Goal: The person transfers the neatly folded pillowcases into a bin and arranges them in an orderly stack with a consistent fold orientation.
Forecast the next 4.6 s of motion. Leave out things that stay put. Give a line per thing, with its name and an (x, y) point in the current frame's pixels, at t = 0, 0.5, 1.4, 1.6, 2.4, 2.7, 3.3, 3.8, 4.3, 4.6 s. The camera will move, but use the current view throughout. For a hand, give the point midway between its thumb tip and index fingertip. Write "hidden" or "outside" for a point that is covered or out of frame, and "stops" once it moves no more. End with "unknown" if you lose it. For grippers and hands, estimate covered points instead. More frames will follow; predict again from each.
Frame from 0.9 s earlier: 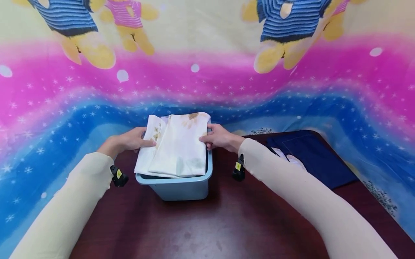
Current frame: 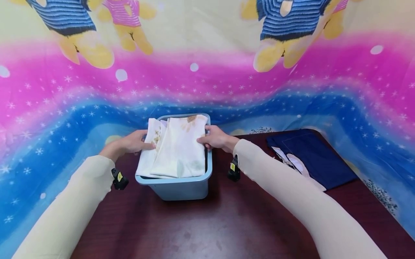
folded white floral pillowcase: (174, 147) (176, 148) (179, 149) (179, 150) (176, 151) (174, 151) (174, 153) (179, 158) stops
left hand: (158, 141) (159, 142) (162, 143) (162, 143) (162, 146) stops

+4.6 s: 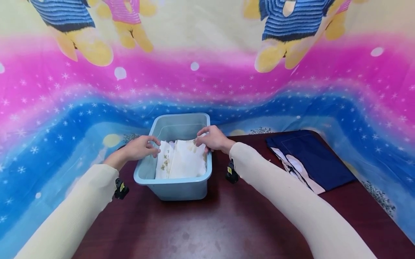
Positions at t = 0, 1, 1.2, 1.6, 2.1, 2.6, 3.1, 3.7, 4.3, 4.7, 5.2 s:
left hand: (162, 149) (168, 150) (171, 151) (180, 156) (189, 156) (203, 156) (220, 152) (240, 160) (250, 173) (250, 186) (247, 192)
right hand: (198, 139) (211, 139) (215, 140) (222, 144) (233, 148) (244, 147) (255, 144) (270, 142) (288, 146) (296, 154) (293, 161)

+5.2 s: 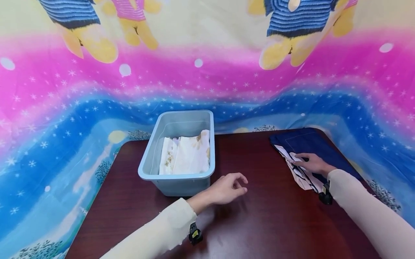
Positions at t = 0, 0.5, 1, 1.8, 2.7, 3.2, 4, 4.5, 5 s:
folded navy cartoon pillowcase: (313, 159) (314, 158) (310, 160) (298, 166) (282, 171) (282, 171) (283, 174) (280, 176) (281, 177)
left hand: (250, 189) (250, 190) (247, 188) (248, 185) (250, 183) (253, 183) (253, 179) (251, 179) (255, 180)
right hand: (297, 159) (297, 162) (294, 166) (283, 173) (270, 178) (285, 163) (304, 165) (301, 174) (303, 177)

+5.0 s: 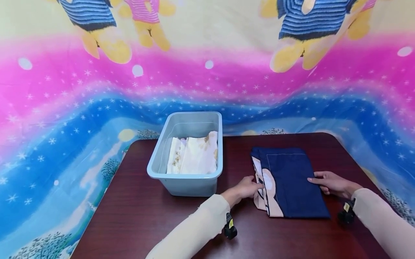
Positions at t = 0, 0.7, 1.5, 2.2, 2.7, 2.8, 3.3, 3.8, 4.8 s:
folded navy cartoon pillowcase: (289, 181) (290, 182) (287, 189) (287, 190) (288, 190) (287, 190) (287, 189) (287, 187) (288, 183)
left hand: (263, 183) (272, 185) (264, 182) (264, 184) (265, 184) (265, 184) (265, 183) (264, 181) (262, 173)
right hand: (312, 182) (312, 178) (309, 181) (311, 181) (312, 181) (312, 180) (313, 178) (315, 175) (317, 169)

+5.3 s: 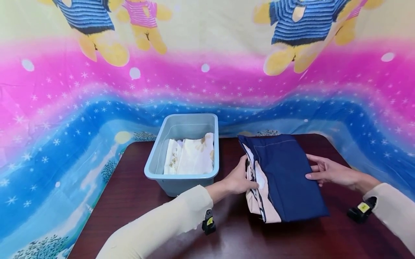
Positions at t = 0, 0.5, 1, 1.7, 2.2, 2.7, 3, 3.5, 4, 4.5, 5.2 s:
folded navy cartoon pillowcase: (282, 178) (279, 174) (278, 171) (270, 166) (261, 163) (247, 161) (240, 159) (232, 156) (226, 154) (219, 153) (209, 149)
left hand: (256, 169) (254, 165) (251, 162) (243, 156) (233, 150) (221, 150) (215, 148) (207, 145) (201, 141) (195, 141) (187, 138)
right hand: (309, 164) (307, 160) (305, 156) (298, 152) (289, 148) (276, 147) (271, 145) (262, 142) (257, 140) (250, 140) (241, 137)

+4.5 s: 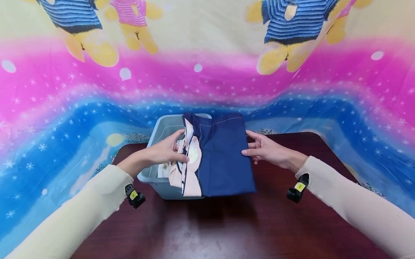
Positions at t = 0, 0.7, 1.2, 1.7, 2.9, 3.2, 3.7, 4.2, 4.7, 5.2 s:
folded navy cartoon pillowcase: (213, 154) (204, 150) (199, 149) (193, 147) (185, 143) (183, 143) (180, 142) (178, 141) (179, 145) (179, 147)
left hand: (189, 143) (181, 140) (176, 139) (171, 137) (165, 132) (163, 132) (161, 130) (160, 130) (161, 133) (162, 138)
right hand: (245, 140) (235, 137) (230, 136) (224, 134) (214, 130) (211, 130) (208, 129) (205, 128) (204, 131) (204, 133)

